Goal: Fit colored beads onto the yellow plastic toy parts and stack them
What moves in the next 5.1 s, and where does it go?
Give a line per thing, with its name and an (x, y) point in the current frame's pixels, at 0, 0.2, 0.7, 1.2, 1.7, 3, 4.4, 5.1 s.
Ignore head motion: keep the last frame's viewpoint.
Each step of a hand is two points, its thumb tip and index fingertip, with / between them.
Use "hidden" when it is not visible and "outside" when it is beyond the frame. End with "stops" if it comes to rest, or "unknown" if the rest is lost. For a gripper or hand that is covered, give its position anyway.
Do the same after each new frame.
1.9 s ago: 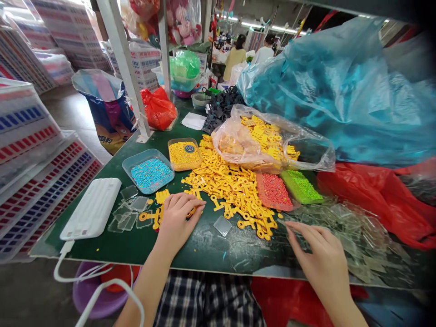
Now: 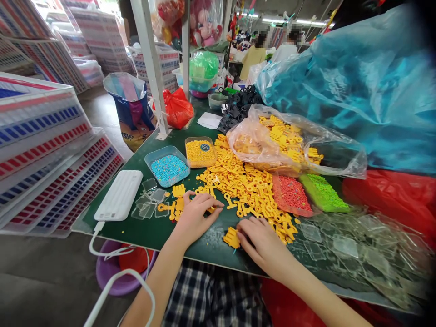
yellow slotted toy body: (232, 238) (229, 230) (226, 222) (225, 220) (224, 221) (219, 219) stops
yellow ring handle piece: (212, 210) (211, 209) (210, 209) (212, 213) (213, 217) (208, 218) hidden (211, 217)
left hand: (220, 207)/(223, 209) (221, 207)/(222, 208) (222, 207)/(221, 207) (228, 216)/(226, 219) (228, 215)/(221, 216) (187, 175)/(187, 172) (223, 213)/(222, 214) (221, 206)/(222, 209)
right hand: (238, 231)/(241, 240) (236, 224)/(240, 234) (230, 226)/(226, 219) (224, 227)/(228, 214) (224, 227)/(229, 217) (220, 230)/(224, 216) stops

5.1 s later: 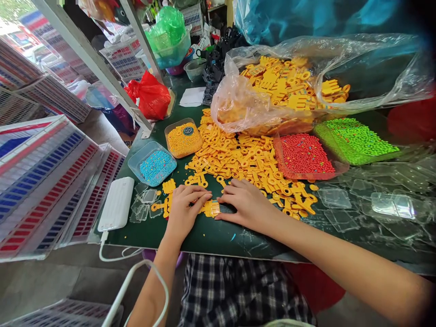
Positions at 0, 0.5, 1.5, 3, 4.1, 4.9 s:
left hand: (209, 195)/(214, 197) (155, 150)/(156, 154) (201, 158)/(200, 162) (183, 156)/(184, 157) (301, 166)/(297, 167) (324, 156)/(308, 155)
right hand: (215, 218)/(220, 205) (214, 219)/(220, 205) (216, 219)/(222, 204) (210, 220)/(227, 213) (203, 243)/(215, 223) (381, 131)/(376, 133)

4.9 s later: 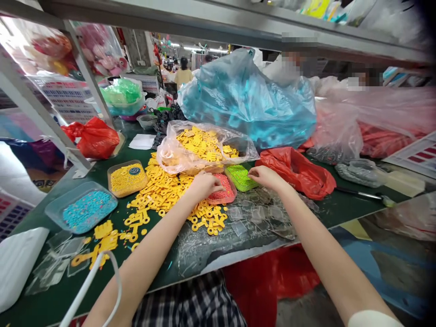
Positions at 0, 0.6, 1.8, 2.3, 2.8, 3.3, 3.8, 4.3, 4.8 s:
left hand: (224, 190)/(218, 189) (152, 238)/(151, 244) (157, 244)/(160, 245) (120, 264)/(127, 256) (121, 256)/(118, 244) (113, 240)/(122, 228) (128, 263)/(131, 266) (163, 256)/(162, 261) (169, 270)/(170, 273)
right hand: (248, 175)/(248, 176) (243, 180)/(246, 179) (155, 258)/(155, 260) (156, 259)/(158, 260) (158, 256)/(160, 255) (161, 255)/(162, 255) (161, 254)/(162, 254) (165, 248)/(164, 248) (169, 244)/(168, 247)

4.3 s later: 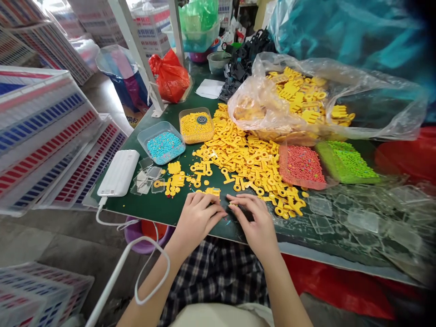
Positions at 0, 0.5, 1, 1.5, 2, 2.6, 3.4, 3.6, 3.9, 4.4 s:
left hand: (227, 211)/(223, 213) (231, 225)/(229, 227) (282, 186)/(273, 187) (263, 146)/(263, 147) (209, 188)/(213, 186) (208, 190)/(213, 189) (206, 187)/(210, 187) (207, 188)/(210, 187) (208, 188)/(211, 189) (209, 192)/(214, 187)
right hand: (232, 205)/(228, 204) (238, 204)/(235, 205) (286, 207)/(276, 207) (236, 203)/(231, 204) (212, 199)/(213, 200) (213, 201)/(210, 198) (375, 146)/(368, 168) (361, 168)/(362, 176) (311, 209)/(320, 198) (249, 212)/(253, 193)

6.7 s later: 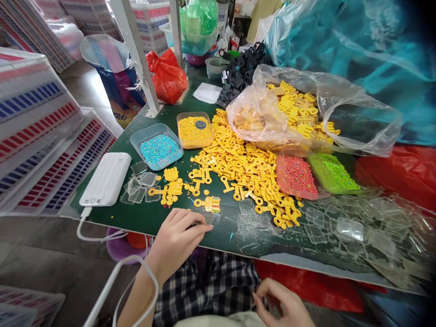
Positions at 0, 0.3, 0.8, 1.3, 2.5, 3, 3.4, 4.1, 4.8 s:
yellow slotted toy body: (212, 204) (212, 204) (212, 204) (213, 205) (212, 204) (243, 225) (298, 145) hidden hidden
yellow ring handle piece: (199, 203) (199, 203) (199, 203) (200, 202) (199, 203) (227, 220) (285, 141) hidden hidden
clear square plastic cover: hidden (205, 222) (211, 204) (213, 204) (212, 203) (244, 224) (299, 144) hidden hidden
left hand: (205, 225)/(212, 228) (206, 231)/(204, 223) (211, 220)/(206, 204) (212, 215)/(213, 188) (213, 209)/(218, 188) (231, 230)/(247, 203) (206, 199)/(207, 180) (238, 198)/(235, 188) (222, 200)/(232, 188)

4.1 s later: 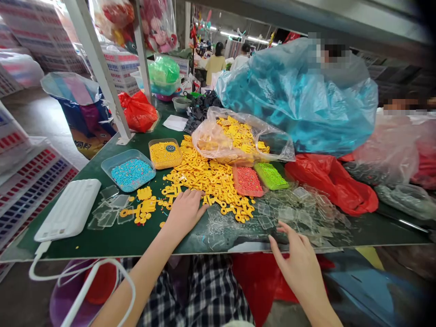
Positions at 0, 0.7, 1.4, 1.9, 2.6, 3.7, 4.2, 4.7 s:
yellow slotted toy body: hidden (233, 211) (201, 217) (188, 229) stops
yellow ring handle piece: hidden (198, 204) (191, 197) (179, 228) (177, 229) stops
left hand: (206, 205)/(203, 198) (194, 209)/(201, 198) (186, 202)/(192, 200) (175, 235)/(186, 232) (170, 215)/(176, 208) (129, 184)/(129, 187) (133, 186)/(133, 187) (136, 175)/(134, 181)
right hand: (271, 237)/(276, 222) (230, 208)/(228, 202) (206, 210)/(204, 212) (193, 234)/(190, 219) (188, 236)/(194, 225) (189, 236)/(193, 222) stops

